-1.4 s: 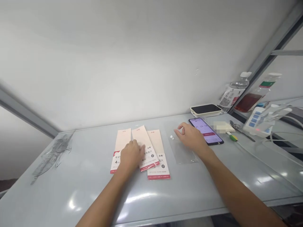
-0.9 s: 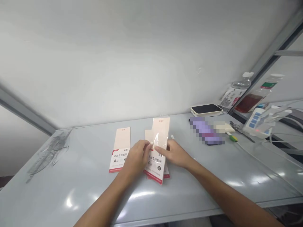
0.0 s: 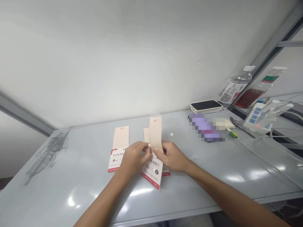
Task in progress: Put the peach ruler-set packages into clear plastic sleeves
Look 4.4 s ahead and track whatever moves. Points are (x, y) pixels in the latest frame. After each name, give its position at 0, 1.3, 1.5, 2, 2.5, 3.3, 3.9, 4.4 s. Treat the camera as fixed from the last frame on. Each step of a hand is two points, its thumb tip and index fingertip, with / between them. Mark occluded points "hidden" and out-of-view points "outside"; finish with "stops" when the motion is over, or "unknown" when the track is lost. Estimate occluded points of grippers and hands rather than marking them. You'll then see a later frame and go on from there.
peach ruler-set card: (155, 152) (127, 144) (121, 149) stops
peach ruler-set card: (147, 140) (147, 140) (147, 140) (154, 151) (157, 146) (157, 150) (156, 148) (154, 149)
clear plastic sleeve: (155, 152) (178, 142) (184, 140) (184, 143) stops
clear plastic sleeve: (147, 140) (147, 140) (147, 140) (155, 151) (158, 146) (158, 150) (156, 148) (155, 149)
left hand: (148, 150)/(151, 149) (123, 136)/(120, 144) (116, 141)/(112, 144) (146, 149)/(145, 155) (152, 153)/(153, 142) (149, 150)/(150, 157) (148, 146)/(151, 148) unknown
right hand: (154, 150)/(154, 155) (174, 130)/(176, 136) (181, 133)/(184, 132) (177, 124)/(178, 123) (157, 143)/(157, 150) (156, 145)/(164, 157) (156, 144)/(160, 156) (156, 146)/(157, 156)

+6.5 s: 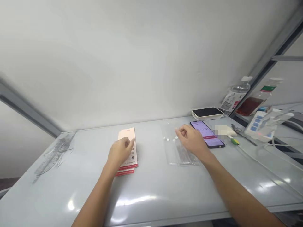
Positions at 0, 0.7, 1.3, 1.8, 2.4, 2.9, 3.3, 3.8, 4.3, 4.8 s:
peach ruler-set card: (128, 148) (127, 146) (148, 147) (138, 141) (127, 135) (139, 141) (146, 147) (150, 149) (151, 150) (157, 149)
clear plastic sleeve: (181, 144) (179, 149) (170, 148) (165, 148) (161, 151) (163, 147) (166, 144) (169, 148) (161, 151) (160, 150)
left hand: (133, 141)/(129, 150) (128, 144)/(120, 145) (146, 143)/(142, 150) unknown
right hand: (177, 132)/(181, 137) (175, 140)/(184, 144) (169, 138)/(173, 142) (169, 140)/(164, 136) (164, 141)/(158, 130) (165, 139)/(160, 130) (169, 136)/(165, 125) (170, 135)/(168, 123) (160, 142)/(152, 144) (159, 145)/(154, 148)

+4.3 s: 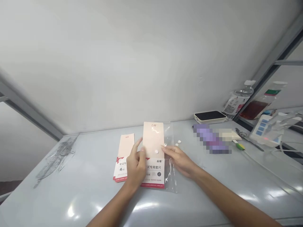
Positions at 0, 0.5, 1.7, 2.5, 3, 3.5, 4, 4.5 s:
peach ruler-set card: (124, 157) (124, 157) (124, 157) (124, 157) (128, 152) (164, 152) (160, 152) (150, 144)
peach ruler-set card: (153, 154) (160, 154) (162, 159) (157, 156) stops
clear plastic sleeve: hidden hidden hidden (189, 155) (185, 145) (168, 156) (168, 153) (167, 152)
clear plastic sleeve: (164, 156) (163, 155) (163, 158) (157, 156) stops
left hand: (146, 149)/(143, 140) (148, 147)/(152, 150) (157, 154)/(158, 161) (135, 148)/(124, 147) (126, 144)/(117, 136) (156, 156)/(154, 144) (149, 150)/(148, 142) (143, 146)/(138, 137)
right hand: (163, 146)/(155, 149) (162, 150)/(157, 153) (161, 153)/(157, 160) (184, 142)/(194, 144) (183, 134)/(190, 139) (166, 149)/(171, 155) (164, 148)/(160, 143) (162, 148)/(160, 146)

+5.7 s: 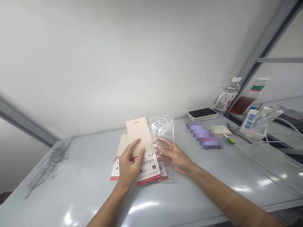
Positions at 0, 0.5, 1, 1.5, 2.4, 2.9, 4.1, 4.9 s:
peach ruler-set card: (143, 151) (147, 156) (147, 159) (151, 159) (155, 157) (156, 157) (157, 154) (156, 160)
clear plastic sleeve: (162, 149) (164, 154) (164, 157) (164, 158) (157, 156) (157, 156) (158, 154) (156, 159)
left hand: (143, 151)/(139, 140) (147, 154)/(149, 145) (147, 156)/(150, 148) (140, 146)/(144, 153) (145, 154)/(141, 162) (148, 157)/(145, 164) (148, 153)/(149, 156) (149, 154)/(150, 162)
right hand: (159, 147)/(154, 136) (163, 140)/(157, 135) (162, 141)/(158, 134) (162, 141)/(154, 142) (155, 154)/(150, 151) (152, 159)/(150, 153) (156, 150)/(154, 148) (156, 153)/(153, 151)

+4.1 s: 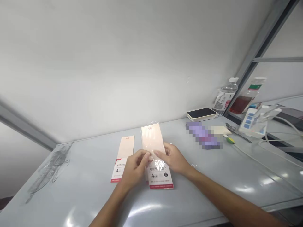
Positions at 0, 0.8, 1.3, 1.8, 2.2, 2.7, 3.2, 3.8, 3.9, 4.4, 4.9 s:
peach ruler-set card: (123, 158) (123, 158) (123, 158) (123, 158) (127, 148) (151, 156) (138, 147) (126, 144) (131, 145) (146, 153) (152, 155)
peach ruler-set card: (157, 156) (155, 161) (154, 156) (146, 159) stops
clear plastic sleeve: hidden hidden hidden (181, 153) (178, 144) (168, 150) (164, 150) (161, 154) (160, 154) (164, 148) (163, 156)
clear plastic sleeve: (158, 155) (156, 161) (155, 156) (146, 159) stops
left hand: (147, 154)/(149, 158) (149, 155)/(150, 164) (148, 153)/(143, 165) (130, 158)/(118, 159) (127, 143)/(119, 137) (148, 153)/(146, 148) (135, 147)/(133, 145) (126, 145)/(116, 142) (130, 146)/(119, 141) (144, 153)/(130, 142) (143, 153)/(139, 140)
right hand: (156, 151)/(154, 150) (156, 155)/(152, 153) (156, 152)/(155, 152) (175, 147)/(186, 146) (174, 135)/(181, 139) (167, 146)/(171, 148) (165, 144)/(159, 137) (165, 143)/(156, 133) (165, 144)/(156, 133) (166, 143)/(159, 130) (164, 141)/(154, 139)

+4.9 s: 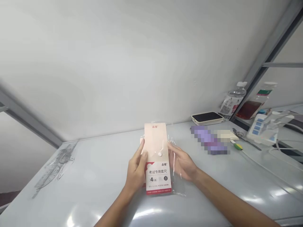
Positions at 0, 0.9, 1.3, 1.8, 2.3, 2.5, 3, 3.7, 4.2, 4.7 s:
peach ruler-set card: (157, 157) (156, 155) (157, 152) (160, 157) (158, 160) (158, 161) (157, 162) (158, 163) (158, 163) (155, 161)
clear plastic sleeve: (168, 158) (157, 155) (158, 151) (161, 157) (158, 161) (159, 162) (158, 162) (159, 163) (158, 163) (156, 160)
left hand: (148, 154)/(143, 142) (147, 153)/(142, 164) (146, 151)/(142, 161) (146, 153)/(146, 160) (148, 156)/(155, 158) (148, 156)/(153, 160) (150, 155)/(150, 165) (152, 155)/(150, 164) (152, 158)/(143, 163) (148, 158)/(147, 165)
right hand: (169, 143)/(159, 141) (159, 157)/(153, 152) (158, 159)/(154, 157) (157, 163)/(153, 163) (156, 168)/(151, 165) (156, 169)/(150, 166) (156, 168)/(150, 166) (159, 160)/(155, 168) (164, 152)/(168, 155) (162, 152)/(164, 153)

